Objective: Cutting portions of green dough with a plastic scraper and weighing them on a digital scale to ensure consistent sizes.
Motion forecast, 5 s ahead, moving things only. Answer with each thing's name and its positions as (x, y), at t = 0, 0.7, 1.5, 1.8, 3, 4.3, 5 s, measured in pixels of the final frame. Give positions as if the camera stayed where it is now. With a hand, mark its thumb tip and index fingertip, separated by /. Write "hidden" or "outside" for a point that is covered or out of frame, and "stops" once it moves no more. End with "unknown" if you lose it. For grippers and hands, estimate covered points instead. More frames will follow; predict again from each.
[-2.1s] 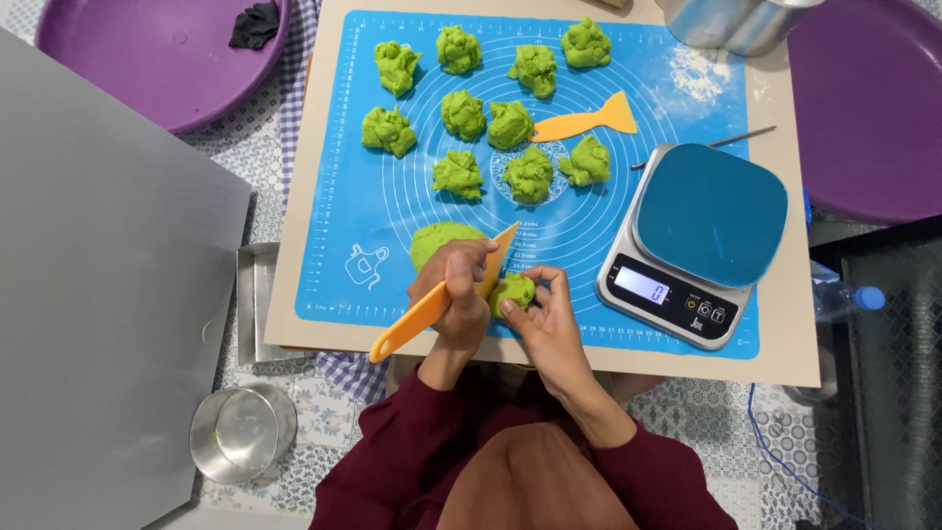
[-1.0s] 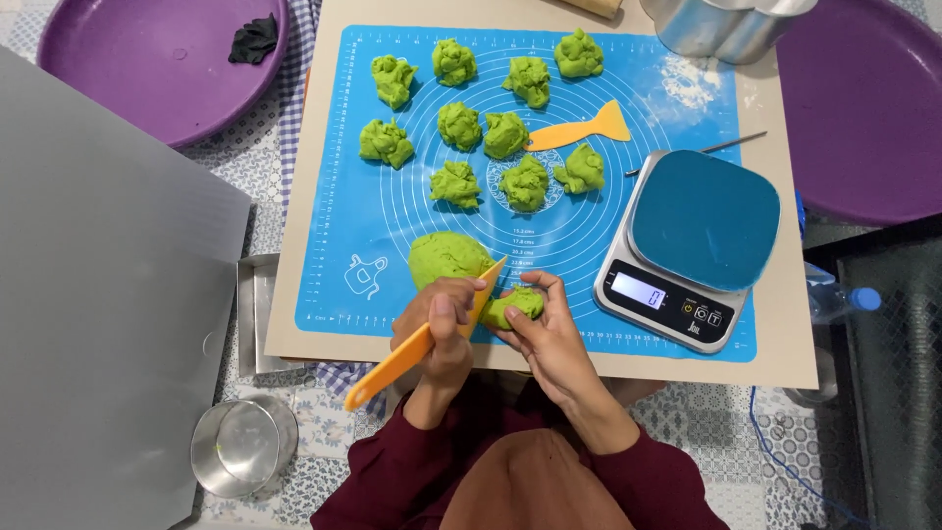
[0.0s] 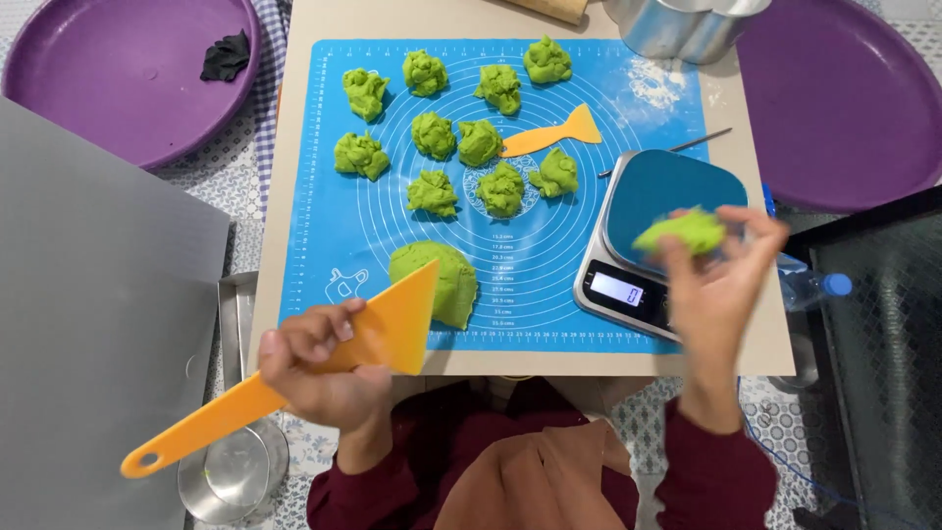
large orange plastic scraper: (302, 374) (301, 392) (292, 390) (301, 383) (369, 320) (344, 327) (379, 322)
green dough portion: (681, 234) (663, 218) stops
left hand: (272, 340)/(318, 364) (287, 365)/(329, 383) (268, 367)/(314, 386) (278, 358)/(325, 378) (364, 275)/(401, 311) (321, 294)/(362, 322) (378, 278)/(403, 313)
right hand: (671, 236)/(731, 210) (638, 208)/(669, 168) (429, 320)/(431, 265) (438, 314)/(434, 274) (445, 304)/(466, 264) (470, 304)/(481, 268) (465, 329)/(500, 277)

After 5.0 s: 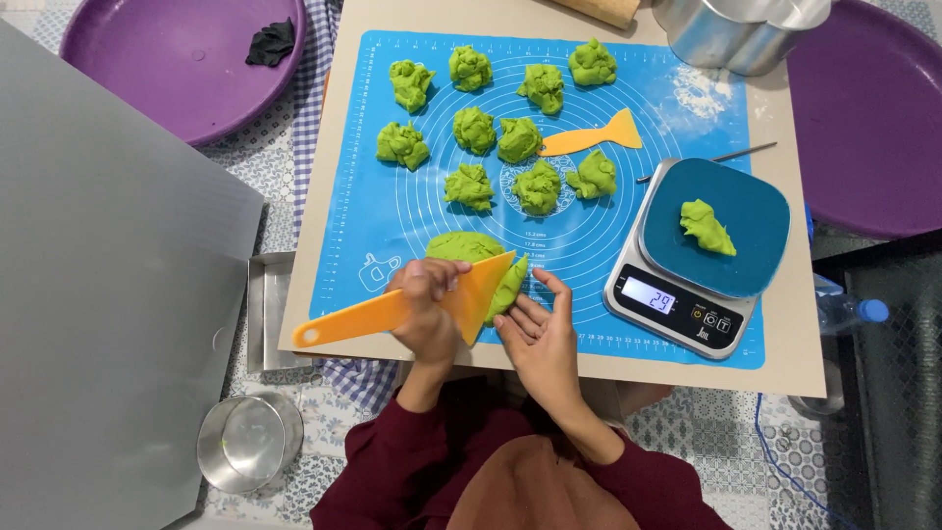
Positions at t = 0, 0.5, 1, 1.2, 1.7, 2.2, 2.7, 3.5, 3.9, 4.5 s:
large orange plastic scraper: (415, 305) (450, 290) (460, 300) (440, 306) (376, 313) (420, 321) stops
long green dough slice: (509, 287) (516, 284) (520, 283) (522, 283) (531, 294) (535, 303) (537, 306) (703, 262) (747, 204) (757, 203)
left hand: (418, 262)/(439, 299) (464, 245)/(482, 279) (478, 255)/(495, 290) (455, 263)/(476, 297) (352, 273)/(382, 313) (418, 281)/(444, 319) (417, 280)/(443, 314) (415, 283)/(439, 318) stops
right hand: (496, 320)/(534, 272) (500, 316)/(544, 262) (500, 316)/(548, 261) (496, 317)/(558, 262) (510, 315)/(572, 263) (513, 324)/(571, 271) (516, 324)/(566, 275) (668, 284)/(747, 233) (748, 230)/(754, 198) (751, 228)/(768, 185)

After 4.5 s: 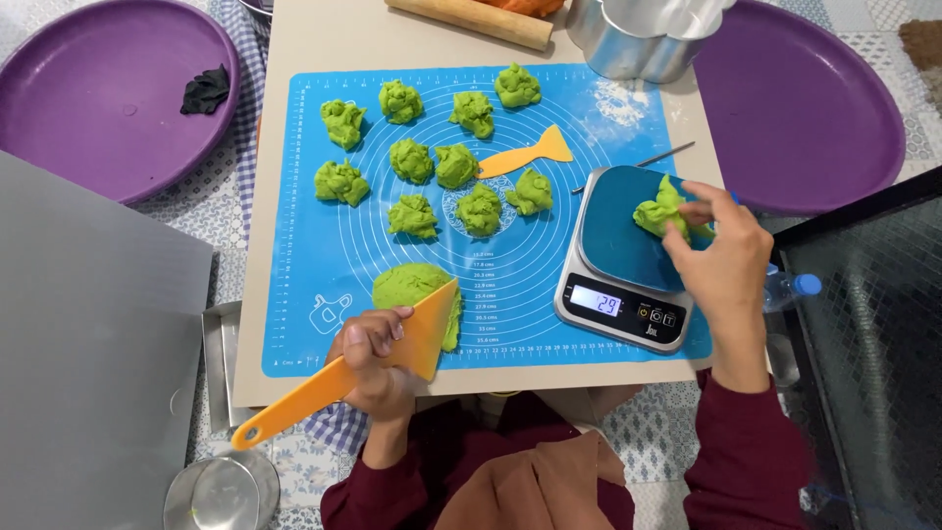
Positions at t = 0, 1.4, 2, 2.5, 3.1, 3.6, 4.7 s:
large orange plastic scraper: (364, 362) (287, 408) (306, 400) (319, 392) (367, 358) (384, 331) (445, 317)
long green dough slice: (674, 203) (657, 220) stops
left hand: (354, 327)/(385, 359) (249, 389)/(295, 405) (291, 374)/(330, 395) (306, 361)/(342, 393) (373, 304)/(414, 327) (397, 279)/(421, 321) (466, 271)/(476, 295)
right hand: (673, 227)/(680, 186) (433, 362)/(441, 312) (413, 342)/(432, 264) (423, 354)/(448, 279) (441, 351)/(454, 298) (449, 345)/(458, 306) (460, 341)/(459, 337)

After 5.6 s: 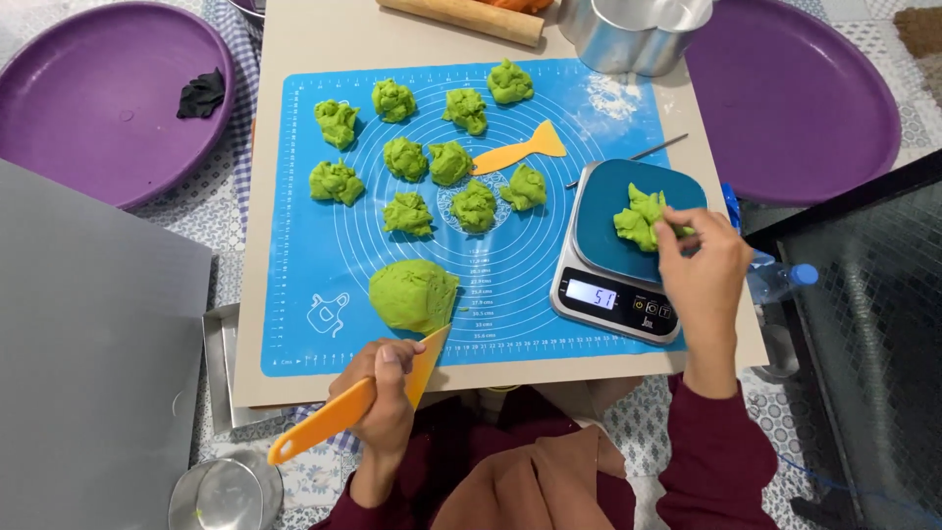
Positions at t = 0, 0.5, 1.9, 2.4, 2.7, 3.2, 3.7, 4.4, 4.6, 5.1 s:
large orange plastic scraper: (371, 393) (367, 393) (370, 396) (371, 397) (369, 397) (373, 405) (369, 407) (339, 356) (346, 339) (361, 313)
green dough portion: (639, 224) (639, 224) (639, 224) (635, 216) (643, 235) (392, 222) (335, 247) stops
left hand: (388, 348)/(411, 372) (385, 351)/(404, 380) (389, 352)/(409, 379) (388, 353)/(408, 381) (385, 351)/(406, 379) (391, 360)/(410, 390) (390, 364)/(417, 387) (334, 301)/(376, 326) (350, 283)/(390, 310) (363, 260)/(386, 294)
right hand: (661, 226)/(663, 216) (696, 229)/(691, 211) (476, 323)/(478, 296) (606, 223)/(617, 202) (628, 216)/(629, 211) (374, 251)/(382, 189) (357, 250)/(340, 225) (420, 306)/(421, 264) (422, 307)/(430, 271) (433, 300)/(444, 273)

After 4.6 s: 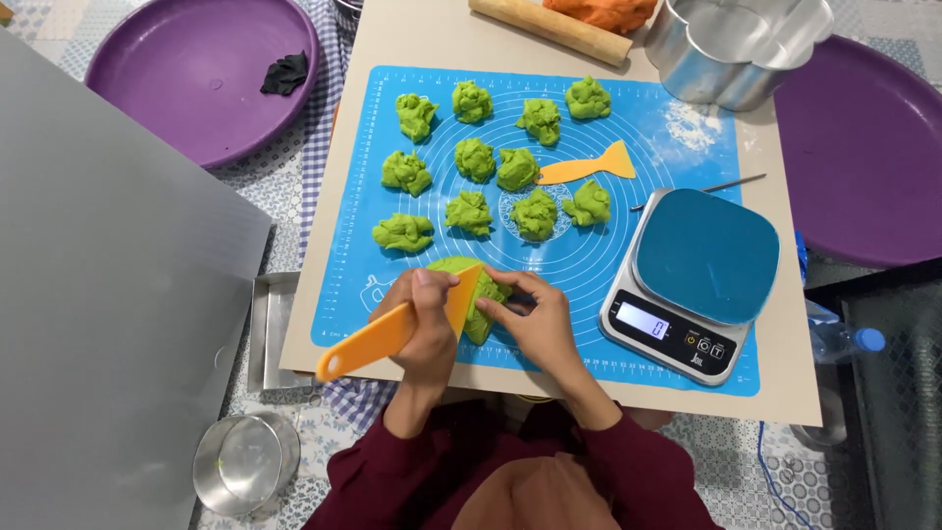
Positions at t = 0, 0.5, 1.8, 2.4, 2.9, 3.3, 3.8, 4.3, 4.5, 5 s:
large orange plastic scraper: (409, 321) (420, 299) (442, 292) (432, 341) (458, 313) (478, 295) (457, 355) (423, 346) stops
green dough chunk: hidden (498, 301) (514, 319) (514, 325) (518, 324) (523, 332) (604, 307) (524, 339) (530, 332) (513, 296)
left hand: (422, 269)/(452, 301) (431, 249)/(447, 286) (454, 241)/(467, 282) (454, 297)/(472, 330) (482, 276)/(495, 312) (506, 259)/(506, 301) (489, 313)/(495, 351) (441, 303)/(448, 340) (442, 304)/(448, 343) (451, 311)/(456, 351)
right hand: (475, 304)/(487, 271) (486, 299)/(499, 275) (522, 334)/(529, 294) (501, 338)/(509, 312) (504, 332)/(514, 313) (505, 332)/(518, 322) (588, 312)/(609, 293) (523, 346)/(514, 334) (530, 329)/(519, 317) (507, 306)/(504, 287)

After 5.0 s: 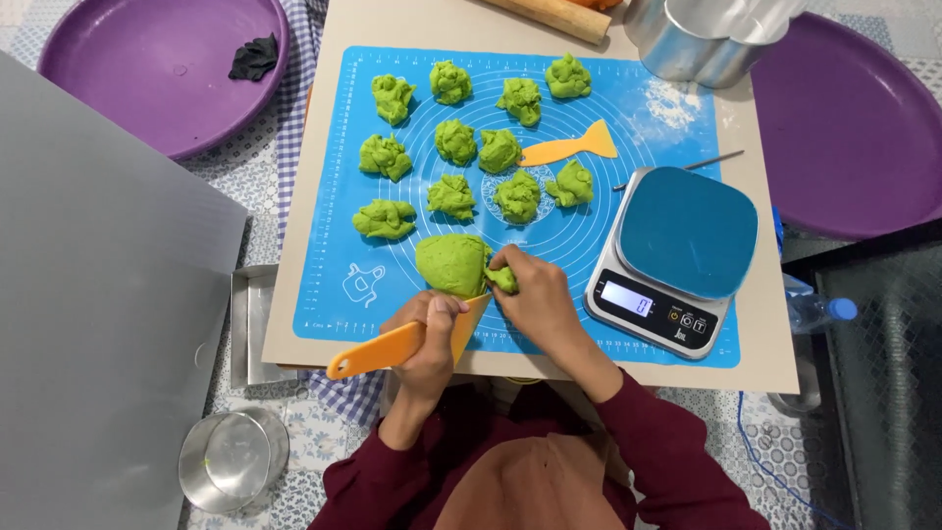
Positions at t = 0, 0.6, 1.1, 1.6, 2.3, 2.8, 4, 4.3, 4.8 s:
large orange plastic scraper: (417, 337) (422, 341) (421, 342) (423, 342) (398, 396) (363, 388) (434, 285) (445, 287) (470, 317)
green dough chunk: (502, 278) (738, 228) (706, 224) stops
left hand: (441, 294)/(447, 335) (446, 302)/(461, 327) (441, 302)/(458, 328) (442, 302)/(458, 328) (441, 349)/(448, 381) (380, 364)/(392, 385) (479, 253)/(463, 300) (483, 252)/(476, 298) (513, 283)/(491, 323)
right hand: (496, 289)/(492, 270) (735, 230)/(771, 196) (705, 235)/(717, 214) (804, 247)/(795, 238) (539, 252)/(532, 226) (447, 319)/(490, 275) (461, 312)/(478, 306) (458, 317)/(480, 310) (581, 301)/(611, 283)

